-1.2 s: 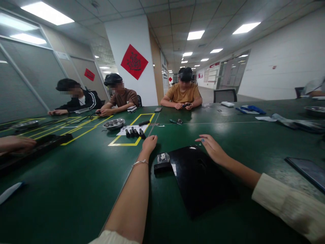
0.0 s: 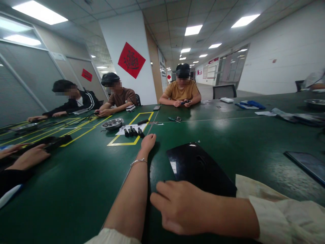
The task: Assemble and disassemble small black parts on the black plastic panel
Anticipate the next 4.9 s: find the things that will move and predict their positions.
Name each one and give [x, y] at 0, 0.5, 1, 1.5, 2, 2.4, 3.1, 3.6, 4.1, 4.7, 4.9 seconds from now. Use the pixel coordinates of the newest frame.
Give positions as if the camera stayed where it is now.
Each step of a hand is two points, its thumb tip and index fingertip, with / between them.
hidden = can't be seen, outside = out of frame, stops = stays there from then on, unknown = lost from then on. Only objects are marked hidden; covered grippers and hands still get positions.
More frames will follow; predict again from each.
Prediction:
glossy black plastic panel: [199, 169] [199, 169] [199, 169] [199, 169] [199, 169] [199, 169] [198, 169] [199, 140] [195, 140] [191, 141] [188, 139]
black stand neck with metal hinge: [182, 160] [202, 148] [200, 155] [199, 155] [199, 155] [199, 155] [204, 149] [212, 143] [208, 143] [203, 143] [200, 141]
small metal screw: [199, 141] hidden hidden hidden [188, 127] [185, 128] [184, 130] [183, 132] [190, 137] hidden hidden
left hand: [155, 135]/[155, 141] [155, 135]/[155, 141] [155, 135]/[155, 141] [157, 133]/[157, 140] [185, 128]/[183, 128] [185, 129]/[184, 131] [150, 126]/[155, 129] [181, 132]/[180, 135] [191, 139]/[188, 141] [186, 139]/[184, 141] [185, 138]/[183, 141]
right hand: [161, 217]/[156, 205] [197, 140]/[195, 140] [190, 150]/[192, 147] [197, 139]/[203, 144] [190, 126]/[190, 132] [187, 125]/[187, 134] [197, 141]/[194, 142] [207, 136]/[202, 135] unknown

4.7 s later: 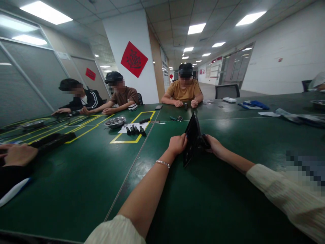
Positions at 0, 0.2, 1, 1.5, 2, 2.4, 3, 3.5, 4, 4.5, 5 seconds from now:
left hand: [187, 137]/[185, 139] [186, 137]/[184, 139] [186, 136]/[183, 145] [185, 137]/[183, 142] [186, 136]/[184, 141] [186, 137]/[183, 143] [185, 138]/[182, 143] [185, 138]/[183, 143] [186, 137]/[184, 141] [185, 140]/[184, 143] [186, 137]/[182, 145]

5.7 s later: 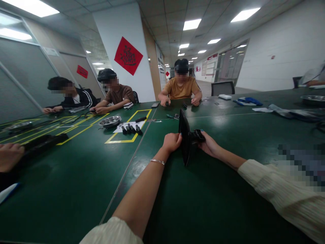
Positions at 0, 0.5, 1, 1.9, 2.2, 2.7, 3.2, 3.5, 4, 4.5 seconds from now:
glossy black plastic panel: [184, 137] [184, 137] [184, 137] [186, 139] [189, 142] [188, 143] [188, 143] [186, 144] [178, 144] [173, 147]
black stand neck with metal hinge: [197, 136] [197, 137] [197, 137] [198, 135] [199, 135] [198, 135] [199, 135] [197, 135] [191, 133] [186, 133]
left hand: [181, 135]/[179, 140] [181, 134]/[179, 141] [181, 135]/[179, 140] [183, 141]/[180, 141] [185, 145]/[182, 144] [185, 146]/[180, 145] [166, 131]/[166, 133] [149, 129]/[153, 130] [144, 130]/[147, 129] [143, 131]/[145, 129]
right hand: [200, 131]/[196, 133] [200, 131]/[196, 133] [199, 132]/[196, 133] [196, 137]/[199, 125] [196, 137]/[199, 125] [195, 137]/[197, 126] [195, 137]/[197, 126] [194, 137]/[196, 126] [187, 136]/[189, 127] [183, 136]/[185, 126]

